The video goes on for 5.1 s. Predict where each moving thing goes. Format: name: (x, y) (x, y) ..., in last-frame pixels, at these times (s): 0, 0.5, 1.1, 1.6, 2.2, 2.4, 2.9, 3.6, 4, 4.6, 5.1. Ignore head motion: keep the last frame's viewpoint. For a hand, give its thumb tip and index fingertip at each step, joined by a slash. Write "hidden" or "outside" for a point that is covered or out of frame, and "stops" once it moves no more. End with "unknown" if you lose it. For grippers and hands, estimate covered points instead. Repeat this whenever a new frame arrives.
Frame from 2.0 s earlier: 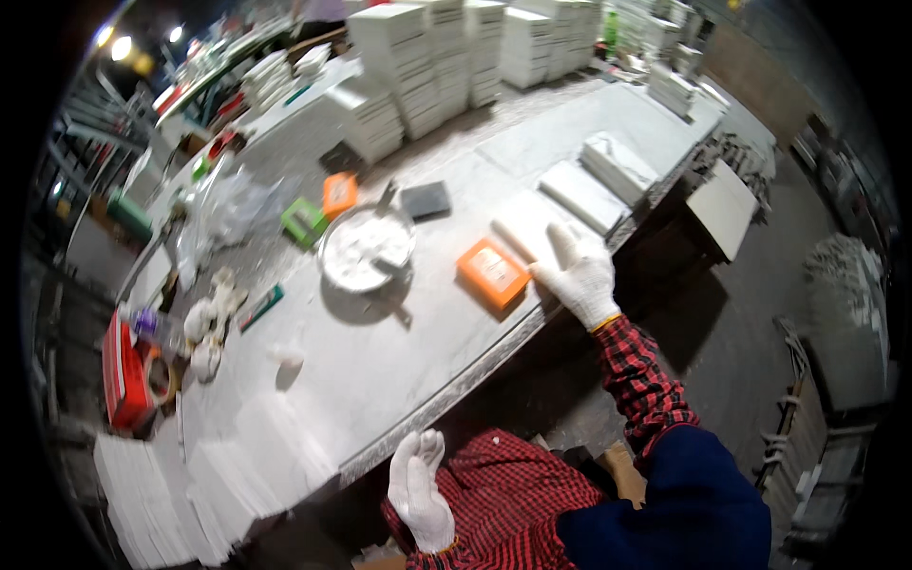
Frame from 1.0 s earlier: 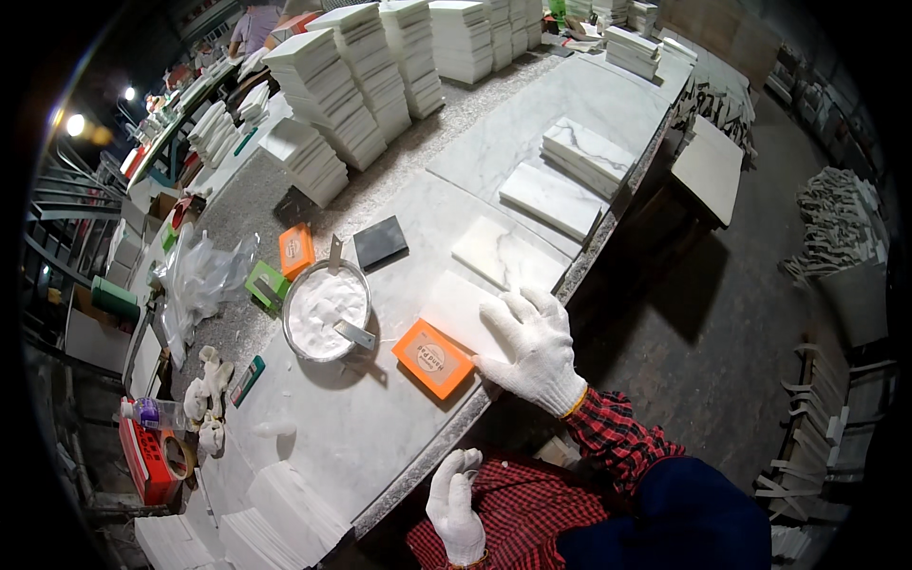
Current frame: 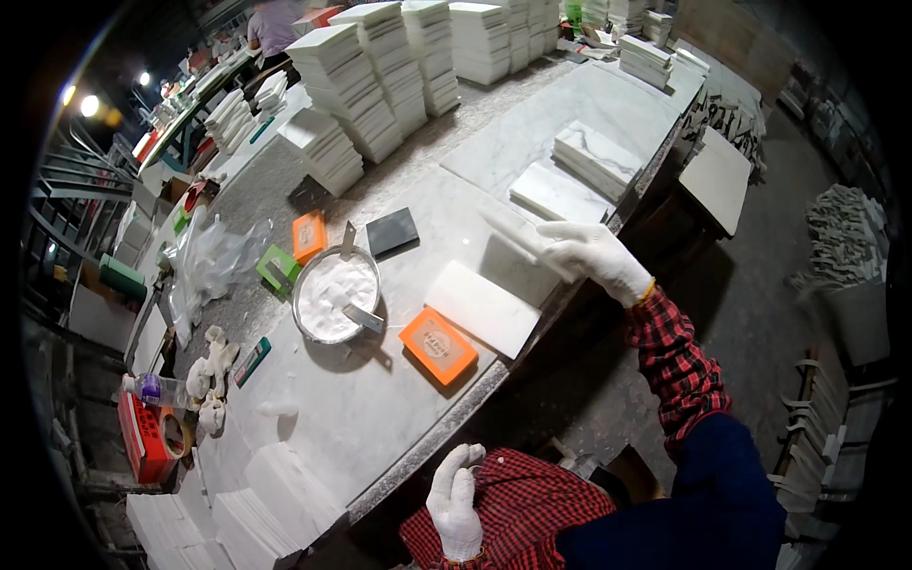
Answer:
plain white marble tile: (483, 308) (483, 308) (483, 308) (483, 308) (479, 307) (487, 301) (502, 260) stops
white marble tile with dark vein: (527, 239) (587, 232) (602, 148) stops
white marble tile: (292, 489) (292, 489) (292, 489) (292, 489) (292, 489) (292, 489) (291, 488) (294, 486) (352, 480) (427, 448) (408, 454)
left hand: (462, 473)/(461, 448) (465, 471)/(465, 449) (482, 464)/(484, 442) (487, 458)/(488, 438) (492, 468)/(489, 445) (475, 478)/(475, 453) (345, 539)/(308, 530) (325, 516)/(273, 517) (402, 527)/(323, 520) (412, 493)/(402, 459) (403, 494)/(388, 464)
right hand: (552, 244)/(537, 232) (626, 236)/(577, 227) (608, 170)/(614, 131) (612, 183)/(621, 136) (503, 370)/(510, 311) (514, 343)/(519, 297) (524, 296)/(534, 261) (476, 417)/(473, 382) (397, 485)/(385, 449) (438, 434)/(420, 428) (456, 476)/(442, 454)

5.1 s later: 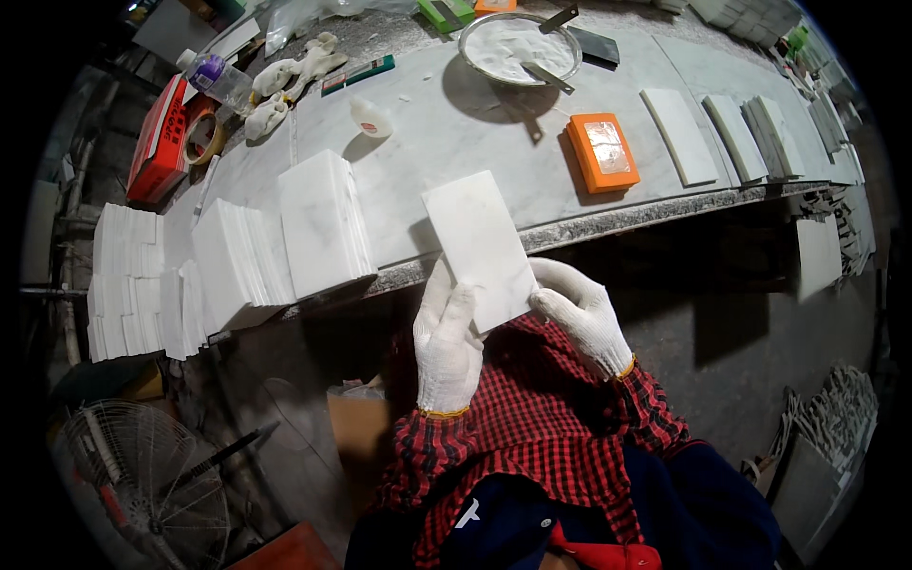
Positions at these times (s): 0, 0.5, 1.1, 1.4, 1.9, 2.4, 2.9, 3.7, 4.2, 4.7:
white marble tile: (480, 249) (475, 248) (508, 252) (504, 249) (505, 268) (523, 275) (583, 269) (717, 171) (675, 127) (685, 131)
white marble tile: (318, 224) (318, 224) (318, 224) (318, 224) (318, 224) (318, 224) (318, 224) (318, 224) (313, 215) (295, 242)
left hand: (467, 284)/(459, 245) (474, 288)/(460, 246) (506, 300)/(491, 256) (498, 305)/(483, 260) (487, 304)/(482, 259) (498, 308)/(500, 266) (519, 335)/(527, 285) (352, 244)/(317, 209) (356, 234)/(306, 214) (356, 260)/(271, 232)
right hand: (534, 296)/(523, 267) (515, 311)/(518, 250) (521, 298)/(549, 229) (498, 332)/(541, 229) (521, 277)/(525, 207) (591, 201)/(565, 189) (631, 239)/(544, 226) (701, 157)/(722, 135) (654, 117)/(684, 101) (658, 205)/(663, 172)

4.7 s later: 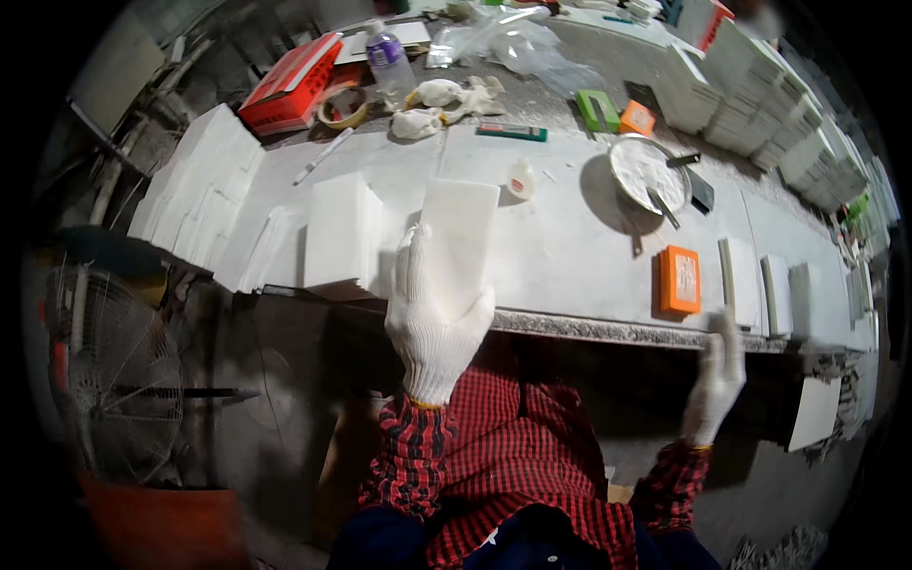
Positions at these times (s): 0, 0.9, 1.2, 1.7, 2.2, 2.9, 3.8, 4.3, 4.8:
white marble tile: (457, 248) (576, 356) (565, 341) (564, 336) (568, 329) (573, 328) (654, 334) (764, 305) (745, 279)
left hand: (481, 287)/(426, 227) (550, 355)/(553, 327) (539, 345)/(541, 315) (543, 349)/(538, 316) (542, 364)/(543, 331) (551, 354)/(547, 317) (464, 295)/(450, 255) (479, 278)/(464, 242) (473, 272)/(466, 245)
right hand: (709, 335)/(719, 311) (602, 309)/(575, 303) (581, 365)/(570, 338) (567, 386)/(577, 340) (536, 342)/(568, 284) (540, 392)/(603, 320) (682, 359)/(620, 313) (738, 336)/(765, 312) (736, 308)/(755, 283)

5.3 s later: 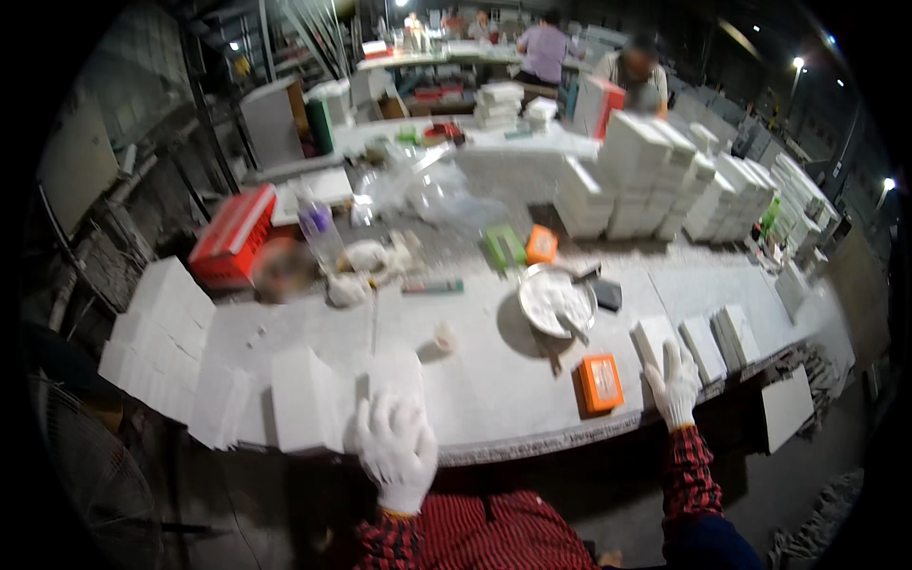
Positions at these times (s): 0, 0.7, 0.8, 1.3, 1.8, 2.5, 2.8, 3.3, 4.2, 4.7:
white marble tile with short gray streak: (395, 388) hidden hidden hidden hidden (402, 395) (426, 393) (367, 469) (479, 424) (465, 429)
left hand: (420, 427)/(411, 406) (432, 426)/(412, 399) (434, 425)/(416, 398) (422, 415)/(408, 387) (423, 413)/(401, 387) (421, 408)/(378, 384) (449, 440)/(384, 387) (406, 519)/(325, 472) (482, 464)/(441, 407) (425, 417)/(464, 399)
right hand: (649, 370)/(671, 343) (638, 380)/(661, 349) (645, 378)/(669, 350) (638, 377)/(662, 352) (638, 376)/(663, 351) (623, 437)/(642, 409) (519, 448)/(522, 403) (610, 496)/(613, 456) (509, 414)/(489, 405) (511, 434)/(491, 442)

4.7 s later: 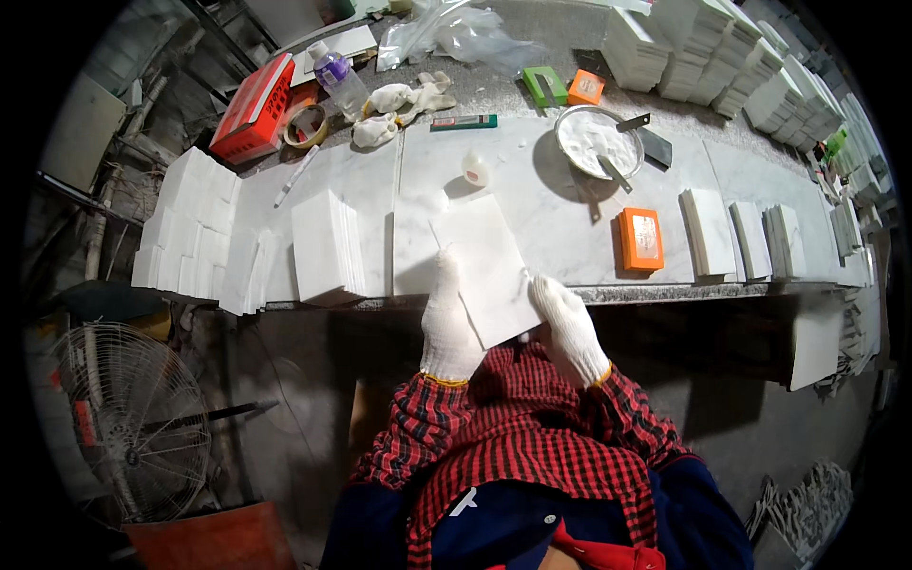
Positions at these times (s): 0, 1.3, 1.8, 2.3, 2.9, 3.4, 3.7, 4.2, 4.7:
white marble tile with short gray streak: (487, 271) (560, 259) (596, 266) (622, 272) (722, 264) (716, 229) stops
left hand: (441, 254)/(488, 237) (462, 248)/(504, 223) (451, 255)/(431, 212) (452, 256)/(434, 217) (448, 256)/(434, 213) (450, 258)/(431, 215) (452, 259)/(434, 219) (468, 269)/(447, 222) (474, 307)/(452, 267)
right hand: (536, 281)/(516, 288) (610, 274)/(542, 271) (655, 275)/(586, 250) (672, 285)/(610, 258) (722, 298)/(706, 267) (703, 249)/(728, 231) (700, 249)/(724, 233) (699, 251)/(726, 232) (697, 292)/(714, 270)

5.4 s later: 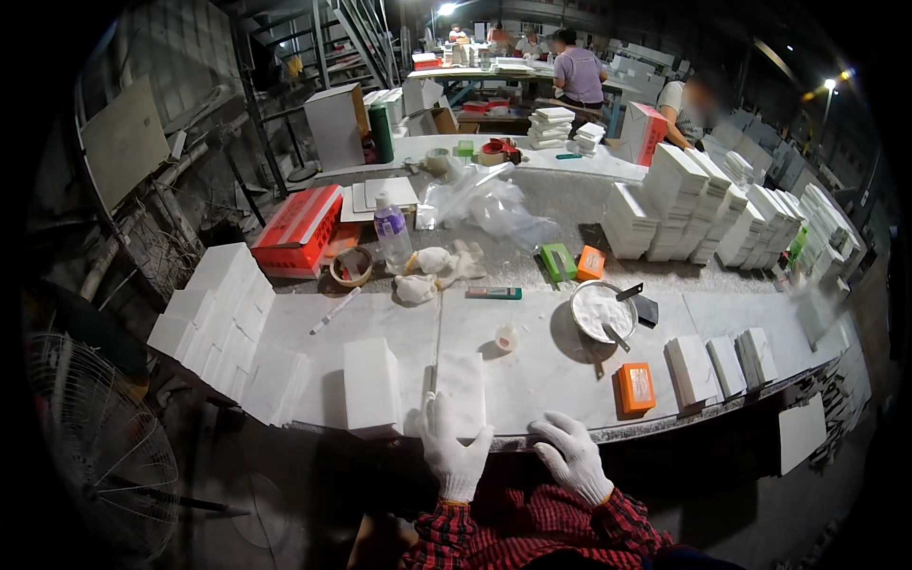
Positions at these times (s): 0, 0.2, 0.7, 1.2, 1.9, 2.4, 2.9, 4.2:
white marble tile with gray spots: (460, 392) (456, 393) (535, 411) (526, 455) (494, 462) (394, 479) (253, 386) (236, 366)
left hand: (483, 426)/(441, 396) (477, 423)/(434, 395) (539, 465)/(500, 418) (494, 435)/(519, 426) (450, 487)/(457, 459) (366, 510)/(344, 478) (231, 403)/(230, 385) (229, 340)/(218, 328)
right hand: (540, 448)/(539, 427) (527, 439)/(522, 421) (558, 406)/(539, 406) (554, 435)/(533, 438) (517, 508)/(491, 478) (507, 508)/(490, 490) (509, 506)/(497, 491) (510, 501)/(498, 492)

